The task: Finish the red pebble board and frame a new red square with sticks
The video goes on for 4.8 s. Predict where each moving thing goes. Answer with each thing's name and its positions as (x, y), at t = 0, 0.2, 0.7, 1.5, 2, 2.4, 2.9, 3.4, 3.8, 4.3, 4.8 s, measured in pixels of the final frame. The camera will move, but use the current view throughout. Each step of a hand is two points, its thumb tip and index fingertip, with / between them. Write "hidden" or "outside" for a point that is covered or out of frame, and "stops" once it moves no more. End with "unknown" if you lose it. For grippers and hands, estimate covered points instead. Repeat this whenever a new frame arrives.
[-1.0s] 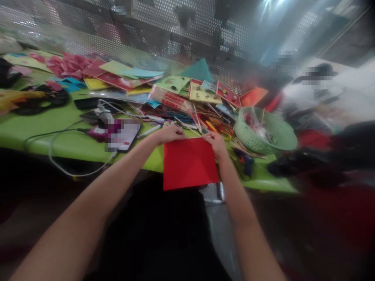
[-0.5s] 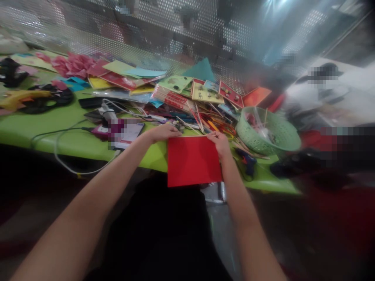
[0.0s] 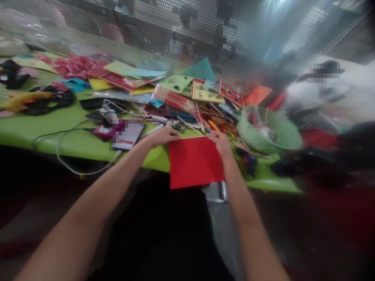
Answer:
red paper square: (196, 162) (195, 161) (193, 157) (193, 161) (194, 166) (194, 169) (187, 156) (184, 159) (184, 162) (186, 161) (185, 154)
thin wooden stick: (192, 137) (193, 136) (189, 134) (188, 138) (189, 141) (189, 143) (175, 136) (166, 142) (162, 151) (157, 163) (157, 160)
left hand: (181, 139)/(179, 142) (182, 138)/(181, 141) (175, 131)/(171, 136) (177, 138)/(174, 142) (181, 142)/(180, 144) (187, 144)/(186, 146) (174, 138)/(174, 138) (170, 143)/(173, 138) (173, 142)/(176, 139) (173, 139)/(177, 136) (171, 136)/(175, 134)
right hand: (207, 134)/(209, 137) (207, 134)/(209, 136) (210, 132)/(213, 136) (208, 134)/(211, 137) (205, 136)/(208, 137) (203, 137)/(207, 139) (214, 129)/(211, 132) (205, 135)/(204, 137) (198, 145)/(195, 142) stops

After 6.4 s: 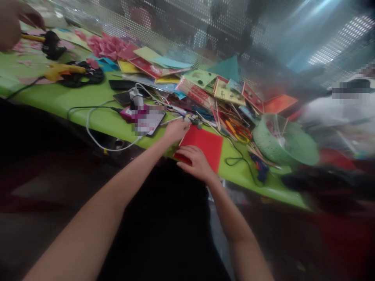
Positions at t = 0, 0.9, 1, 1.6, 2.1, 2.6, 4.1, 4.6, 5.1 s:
thin wooden stick: hidden hidden hidden (205, 120) (209, 121) (207, 121) (198, 126) stops
left hand: (188, 127)/(191, 124) (188, 127)/(191, 125) (188, 127)/(190, 125) (190, 124)/(191, 121) (205, 124)/(209, 123) (202, 122)/(204, 123) (186, 128)/(190, 127) (189, 130)/(191, 127) (189, 130)/(191, 127)
right hand: (177, 163)/(174, 152) (204, 126)/(203, 123) (206, 126)/(203, 121) (210, 123)/(208, 120) (215, 120)/(215, 120) (212, 122)/(212, 121) (203, 130)/(200, 127) (201, 131)/(199, 123) (206, 131)/(202, 126)

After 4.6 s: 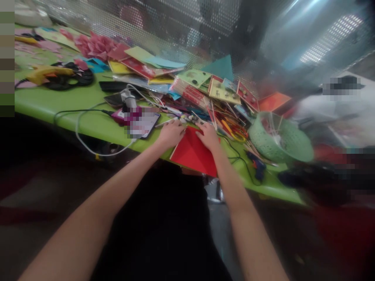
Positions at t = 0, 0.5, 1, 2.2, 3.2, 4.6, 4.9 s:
left hand: (184, 131)/(187, 128) (185, 132)/(187, 128) (183, 131)/(187, 128) (182, 146)/(185, 131) (186, 139)/(187, 128) (182, 140)/(185, 133) (181, 140)/(185, 134)
right hand: (197, 132)/(195, 124) (202, 131)/(198, 127) (209, 141)/(206, 136) (208, 143)/(205, 138) (208, 143)/(205, 138) (214, 132)/(211, 132) (210, 134)/(207, 135)

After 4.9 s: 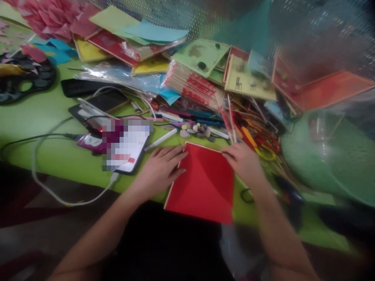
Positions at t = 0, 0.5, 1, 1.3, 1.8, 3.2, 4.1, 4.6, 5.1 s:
thin wooden stick: (206, 148) (208, 147) (212, 148) (212, 148) (210, 148) (236, 123) (227, 125) (235, 128) (235, 137)
orange-handled cutters: (249, 137) (249, 137) (249, 137) (249, 137) (249, 137) (246, 130) (245, 128) (265, 141) (247, 143)
left hand: (183, 167)/(188, 155) (186, 165)/(192, 148) (186, 165)/(194, 145) (186, 165)/(194, 145) (186, 165)/(191, 148) (229, 132)/(233, 133) (229, 136)/(224, 144) (228, 135)/(224, 144) (229, 141)/(229, 144)
right hand: (224, 153)/(221, 153) (224, 152)/(221, 152) (242, 147)/(238, 146) (237, 154)/(233, 156) (234, 152)/(232, 154) (248, 137)/(248, 129) (241, 147)/(238, 133) (251, 147)/(245, 135) (233, 148)/(233, 141)

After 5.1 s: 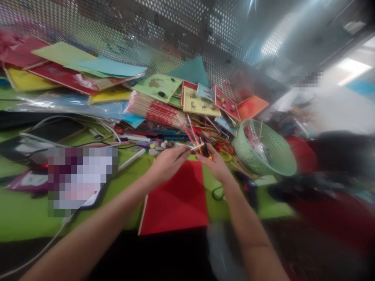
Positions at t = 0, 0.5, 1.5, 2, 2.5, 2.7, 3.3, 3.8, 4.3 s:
thin wooden stick: (195, 148) (195, 148) (191, 149) (186, 142) (189, 147) (189, 151) (177, 157) (177, 160) (184, 154)
orange-handled cutters: (206, 151) (205, 151) (203, 151) (218, 138) (216, 139) (215, 140) (212, 143) stops
left hand: (191, 151)/(193, 154) (191, 152)/(191, 156) (188, 153)/(188, 159) (179, 147)/(180, 148) (179, 152)/(183, 152) (180, 155)/(185, 155) (161, 151)/(161, 153) (158, 157)/(161, 158) (160, 157)/(161, 159)
right hand: (196, 156)/(196, 151) (196, 154)/(197, 152) (195, 153)/(197, 154) (211, 142)/(220, 135) (198, 148)/(195, 144) (191, 155)/(191, 156) (193, 160)/(192, 163) (191, 161)/(189, 163) (204, 154)/(203, 156)

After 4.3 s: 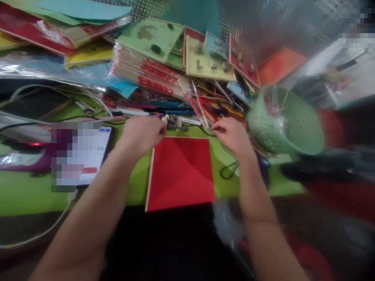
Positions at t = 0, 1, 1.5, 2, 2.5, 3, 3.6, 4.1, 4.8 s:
thin wooden stick: (189, 130) (182, 129) (179, 132) (182, 134) (183, 135) (178, 137) hidden hidden hidden
blue hot glue gun: (263, 166) (263, 166) (263, 166) (262, 163) (284, 169) (275, 150) (181, 137) (175, 136) (174, 136)
left hand: (161, 134)/(163, 136) (155, 127)/(155, 126) (159, 129)/(159, 129) (161, 130)/(159, 130) (160, 130)/(160, 131) (158, 150)/(161, 149) (157, 164)/(165, 155) stops
right hand: (212, 129)/(211, 132) (206, 132)/(205, 134) (223, 130)/(221, 130) (264, 170)/(271, 169) (276, 180)/(292, 174) (261, 163)/(255, 152) (184, 142)/(185, 147) (176, 143)/(182, 149) (177, 144)/(184, 151)

